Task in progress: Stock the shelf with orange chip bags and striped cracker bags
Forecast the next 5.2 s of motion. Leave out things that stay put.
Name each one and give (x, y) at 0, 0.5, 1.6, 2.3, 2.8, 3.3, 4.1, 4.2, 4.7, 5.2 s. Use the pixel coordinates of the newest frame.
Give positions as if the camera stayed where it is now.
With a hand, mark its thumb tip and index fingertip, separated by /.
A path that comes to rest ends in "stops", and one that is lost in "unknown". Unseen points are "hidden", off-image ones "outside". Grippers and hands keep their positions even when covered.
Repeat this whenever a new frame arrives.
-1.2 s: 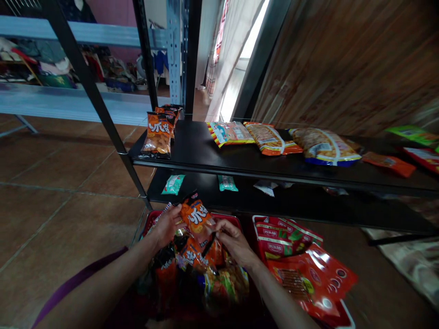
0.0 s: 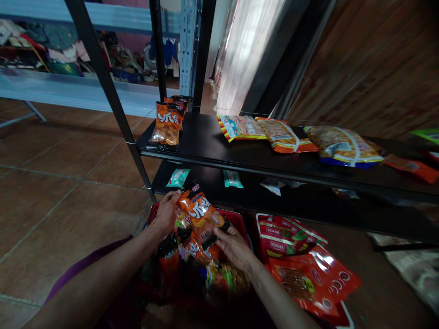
orange chip bag: (200, 214) (194, 215) (202, 241) (216, 223) (220, 217) (220, 219) (218, 214) (218, 214) (215, 217) (215, 211)
left hand: (183, 191)/(178, 196) (180, 186)/(176, 191) (201, 202)/(196, 209) (206, 236)/(208, 227) (204, 234)/(209, 226) (203, 240)/(212, 226) (210, 234)/(209, 230) (211, 238)/(208, 233) (211, 240)/(207, 235) (212, 233)/(209, 231)
right hand: (214, 229)/(213, 224) (209, 236)/(205, 230) (219, 216)/(215, 213) (233, 208)/(231, 210) (238, 207)/(237, 208) (239, 206)/(237, 207) (233, 208)/(231, 209) (232, 209)/(231, 210) (230, 210)/(229, 211) (225, 219)/(226, 207)

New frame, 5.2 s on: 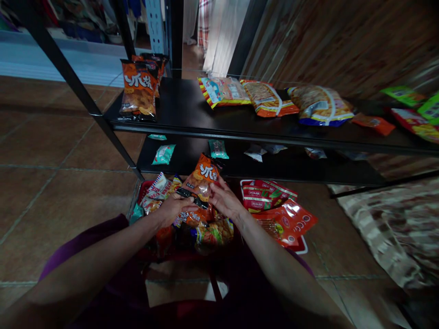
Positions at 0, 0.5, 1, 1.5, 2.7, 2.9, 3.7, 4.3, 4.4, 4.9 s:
orange chip bag: (201, 180) (204, 180) (203, 178) (203, 178) (184, 188) (184, 188) (186, 185) stops
left hand: (198, 199)/(196, 198) (192, 195)/(191, 199) (191, 199)/(192, 199) (189, 197)/(188, 188) (168, 168)/(164, 172) (167, 168)/(162, 173) (168, 167)/(166, 169) (164, 165)/(163, 170) stops
right hand: (210, 185)/(212, 175) (209, 187)/(213, 174) (209, 188)/(212, 174) (208, 189)/(213, 172) (200, 200)/(199, 190) (200, 199)/(199, 189) (203, 200)/(201, 201) (204, 199)/(202, 199) stops

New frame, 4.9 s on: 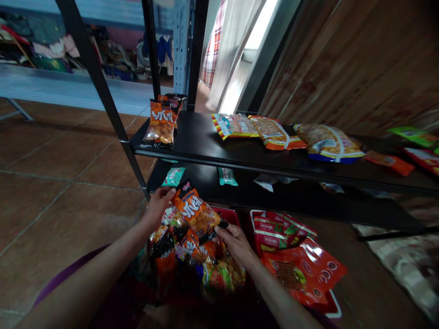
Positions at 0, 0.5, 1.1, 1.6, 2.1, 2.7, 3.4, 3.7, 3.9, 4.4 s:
orange chip bag: (195, 209) (195, 211) (192, 213) (191, 214) (189, 212) (194, 224) (198, 219) stops
left hand: (178, 188)/(173, 191) (182, 194)/(192, 197) (180, 192)/(188, 195) (172, 190)/(180, 190) (172, 186)/(179, 187) (183, 191)/(192, 197) (196, 209)/(198, 208) (193, 206)/(194, 207) stops
right hand: (215, 226)/(212, 230) (216, 240)/(202, 227) (209, 226)/(210, 222) (209, 230)/(213, 222) (205, 235)/(205, 225) (208, 230)/(201, 221) (208, 226)/(204, 219) (206, 231)/(203, 215) (204, 236)/(203, 213) (209, 224)/(204, 216)

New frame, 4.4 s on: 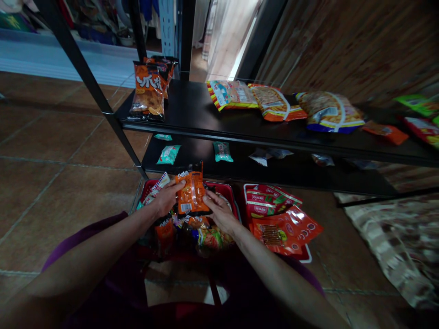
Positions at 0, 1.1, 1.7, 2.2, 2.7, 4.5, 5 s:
orange chip bag: (191, 192) (205, 198) (202, 190) (205, 182) (209, 186) (187, 203) (188, 187)
left hand: (188, 182)/(189, 181) (197, 208)/(198, 203) (195, 204)/(196, 199) (190, 201)/(196, 190) (209, 225)/(219, 215) unknown
right hand: (203, 197)/(199, 190) (223, 180)/(225, 182) (221, 183)/(222, 179) (209, 193)/(210, 187) (207, 199)/(207, 200) (196, 218)/(190, 211) (202, 205)/(189, 188)

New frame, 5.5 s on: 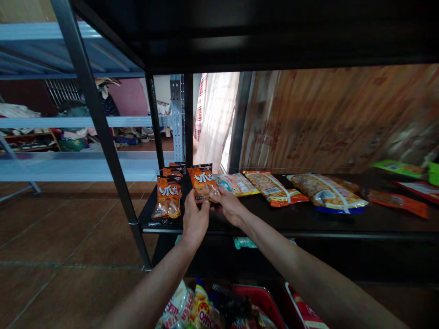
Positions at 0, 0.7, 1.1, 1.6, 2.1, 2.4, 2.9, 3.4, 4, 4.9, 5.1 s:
orange chip bag: (204, 185) (198, 174) (195, 173) (193, 175) (194, 174) (193, 175) (192, 173) (191, 175) stops
left hand: (205, 201)/(195, 189) (205, 193)/(199, 182) (201, 191)/(198, 184) (201, 192)/(198, 186) (199, 192)/(197, 185) (200, 192)/(198, 185) (199, 192)/(201, 186) (201, 192)/(204, 187) (205, 193)/(207, 189) outside/(217, 327) (207, 306)/(209, 293)
right hand: (208, 192)/(207, 188) (202, 181)/(201, 174) (200, 181)/(199, 175) (199, 180)/(198, 178) (199, 180)/(200, 179) (201, 180)/(199, 176) (196, 178)/(196, 177) unknown

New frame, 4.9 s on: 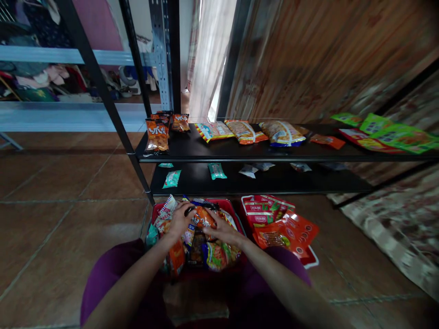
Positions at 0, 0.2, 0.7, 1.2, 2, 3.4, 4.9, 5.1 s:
orange chip bag: (202, 218) (200, 204) (202, 201) (206, 202) (200, 202) (200, 193) (196, 195) (195, 194)
left hand: (193, 210)/(196, 206) (190, 194)/(191, 190) (192, 190)/(190, 192) (193, 190)/(191, 194) (186, 185)/(185, 193) (184, 184)/(182, 187) (179, 183)/(177, 189) (179, 185)/(176, 190)
right hand: (205, 224)/(205, 207) (210, 201)/(207, 190) (212, 208)/(205, 192) (218, 199)/(210, 193) (211, 201)/(205, 203) (217, 197)/(212, 198) unknown

